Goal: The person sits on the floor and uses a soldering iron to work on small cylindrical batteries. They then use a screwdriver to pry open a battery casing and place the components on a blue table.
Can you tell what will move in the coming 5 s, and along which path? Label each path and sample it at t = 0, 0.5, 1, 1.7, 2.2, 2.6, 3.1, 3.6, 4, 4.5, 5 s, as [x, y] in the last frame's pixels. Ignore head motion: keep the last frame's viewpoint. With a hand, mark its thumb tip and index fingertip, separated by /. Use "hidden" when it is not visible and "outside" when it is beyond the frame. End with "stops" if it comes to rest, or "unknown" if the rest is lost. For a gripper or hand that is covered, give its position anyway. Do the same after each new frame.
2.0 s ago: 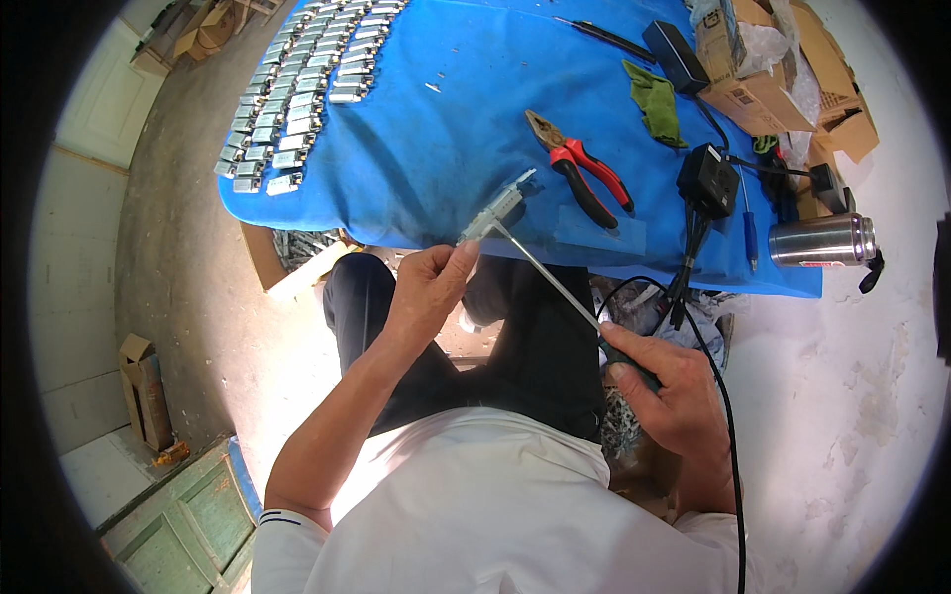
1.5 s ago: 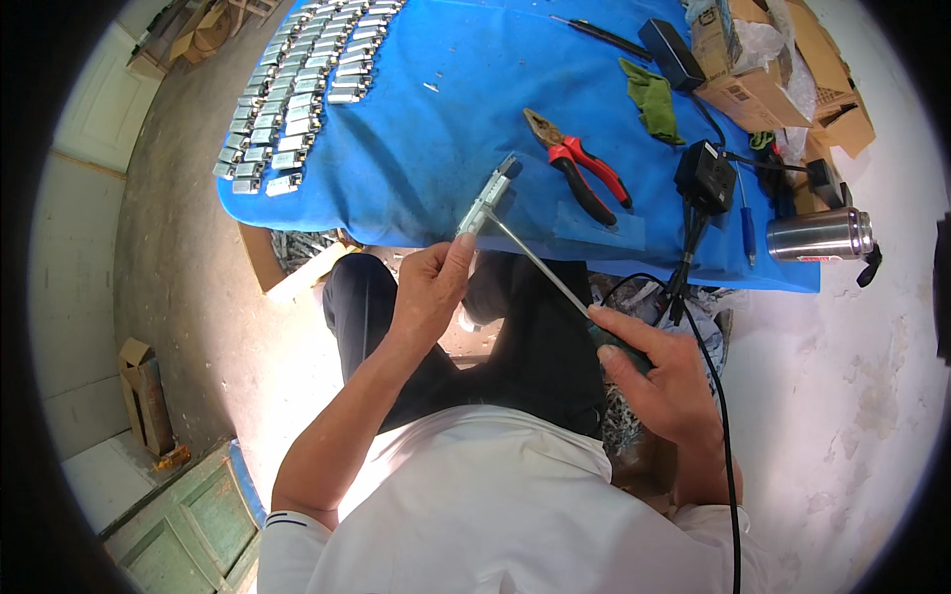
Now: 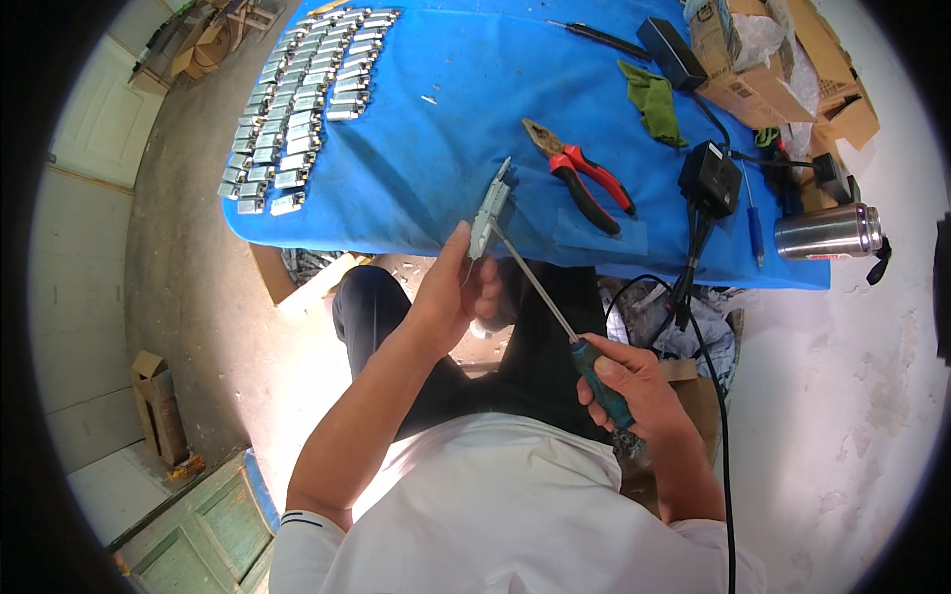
long screwdriver with green handle: [569, 331] [580, 329] [577, 331] [590, 327] [591, 324] [600, 308] [597, 321] [600, 325] stops
left hand: [460, 223]/[479, 273] [461, 226]/[472, 275] [467, 231]/[466, 279] [476, 230]/[466, 285] [478, 232]/[475, 289] [482, 232]/[473, 288] [480, 238]/[474, 292] [481, 241]/[471, 290] [475, 240]/[464, 290] [473, 236]/[463, 297] [469, 240]/[465, 287]
right hand: [600, 361]/[575, 343] [613, 360]/[589, 342] [611, 363]/[589, 345] [626, 356]/[603, 340] [631, 349]/[605, 341] [637, 334]/[616, 319] [635, 347]/[612, 334] [641, 353]/[614, 342] stops

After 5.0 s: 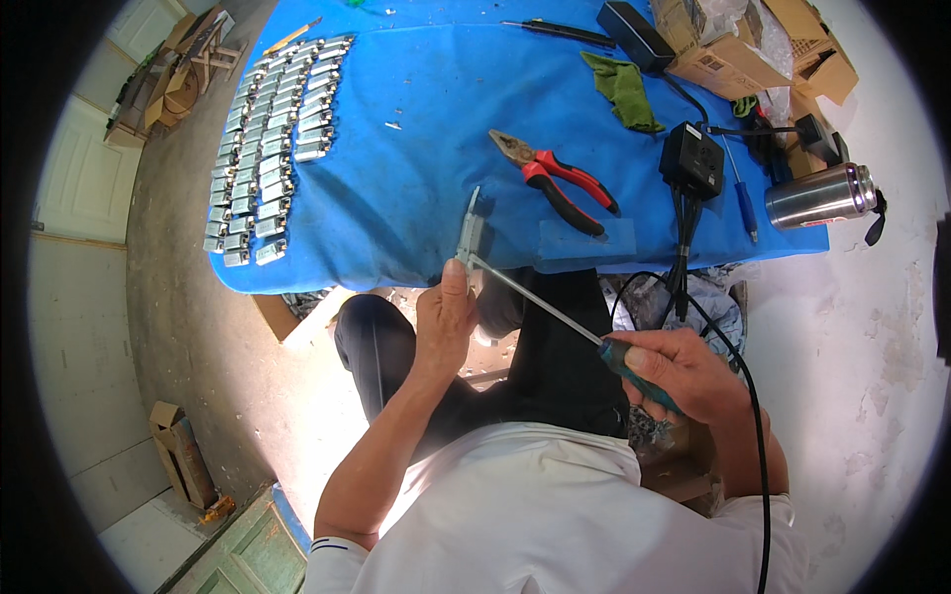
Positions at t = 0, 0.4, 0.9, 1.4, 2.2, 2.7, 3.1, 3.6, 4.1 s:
long screwdriver with green handle: [590, 336] [588, 338] [584, 332] [584, 318] [569, 320] [556, 323] [557, 328] [559, 320] [557, 319]
silver metal latch assembly: [471, 233] [469, 238] [466, 235] [463, 233] [459, 233] [447, 229] stops
left hand: [453, 263]/[457, 308] [440, 260]/[460, 313] [444, 255]/[463, 307] [441, 249]/[460, 303] [439, 249]/[445, 302] [434, 249]/[445, 296] [431, 249]/[428, 305] [432, 249]/[437, 300] [431, 249]/[435, 310]
right hand: [632, 353]/[606, 347] [629, 356]/[604, 350] [626, 350]/[600, 341] [625, 331]/[596, 321] [610, 333]/[581, 327] [580, 363]/[578, 321] [597, 344]/[570, 338] stops

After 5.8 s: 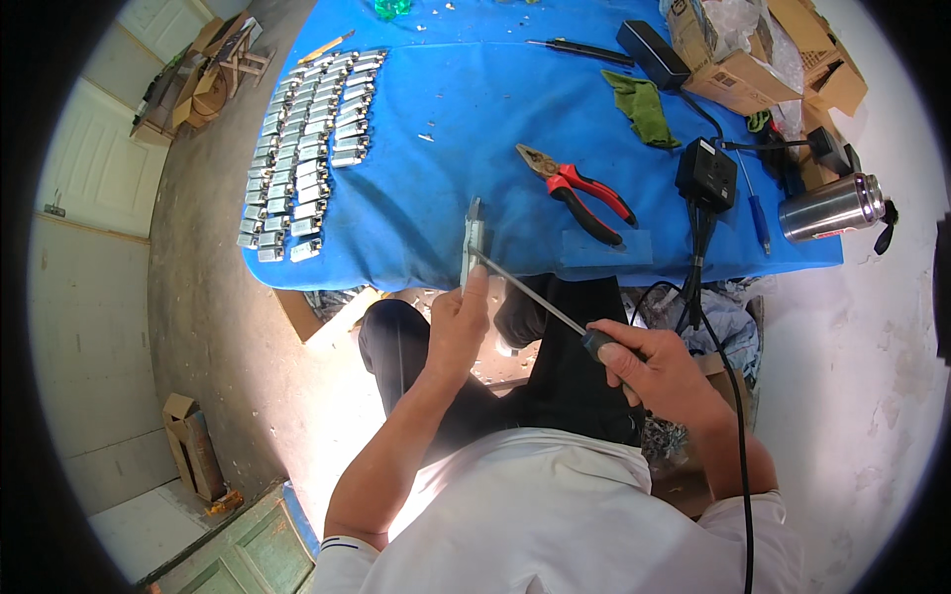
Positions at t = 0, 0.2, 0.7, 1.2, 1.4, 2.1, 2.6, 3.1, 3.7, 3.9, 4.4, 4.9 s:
long screwdriver with green handle: [576, 327] [575, 329] [571, 325] [571, 276] [548, 287] [525, 298] [492, 246] [474, 251] [481, 290] [463, 295] [503, 153] [576, 281]
silver metal latch assembly: [473, 244] [475, 246] [467, 249] [450, 250] [450, 252] [452, 253] [463, 267] [467, 278] [492, 322] [500, 321] [507, 276] [505, 255]
left hand: [477, 269]/[471, 321] [487, 275]/[479, 322] [488, 275]/[484, 321] [442, 269]/[454, 327] [434, 271]/[450, 330] [440, 273]/[458, 330] [458, 288]/[480, 347] [468, 287]/[531, 337] [434, 284]/[474, 315] [476, 308]/[492, 339] [464, 290]/[486, 329] [470, 269]/[490, 304]
right hand: [602, 350]/[589, 331] [607, 345]/[587, 340] [594, 361]/[594, 320] [603, 300]/[574, 300] [572, 325]/[556, 312] [548, 340]/[550, 310] [489, 298]/[500, 283] [510, 318]/[499, 292] [548, 324]/[529, 296] [548, 315]/[522, 287] [535, 221]/[529, 197] [622, 336]/[608, 285]

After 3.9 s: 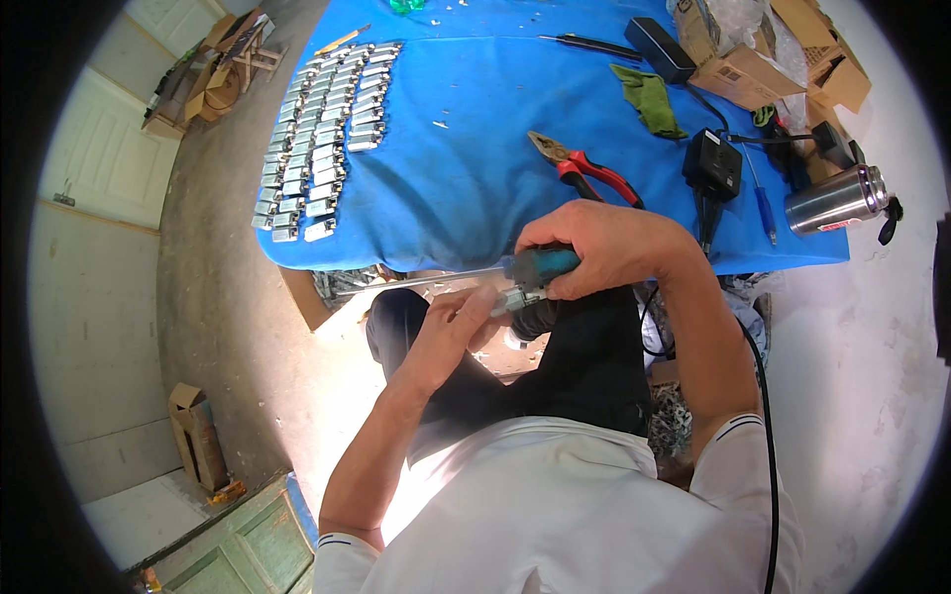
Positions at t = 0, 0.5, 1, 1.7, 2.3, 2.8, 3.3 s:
long screwdriver with green handle: [475, 272] [516, 137] [586, 261] [609, 321] [617, 324] [622, 317] [624, 314]
silver metal latch assembly: [511, 300] [519, 257] [517, 237] stops
left hand: [488, 287]/[503, 320] [476, 268]/[497, 310] [482, 249]/[501, 286] [463, 244]/[494, 273] [462, 246]/[488, 279] [468, 248]/[490, 285] [471, 247]/[495, 285]
right hand: [559, 293]/[533, 266] [546, 201]/[541, 180] [631, 316]/[618, 267] [659, 359]/[639, 332] [657, 371]/[644, 331] [660, 364]/[649, 326] [669, 360]/[654, 323]

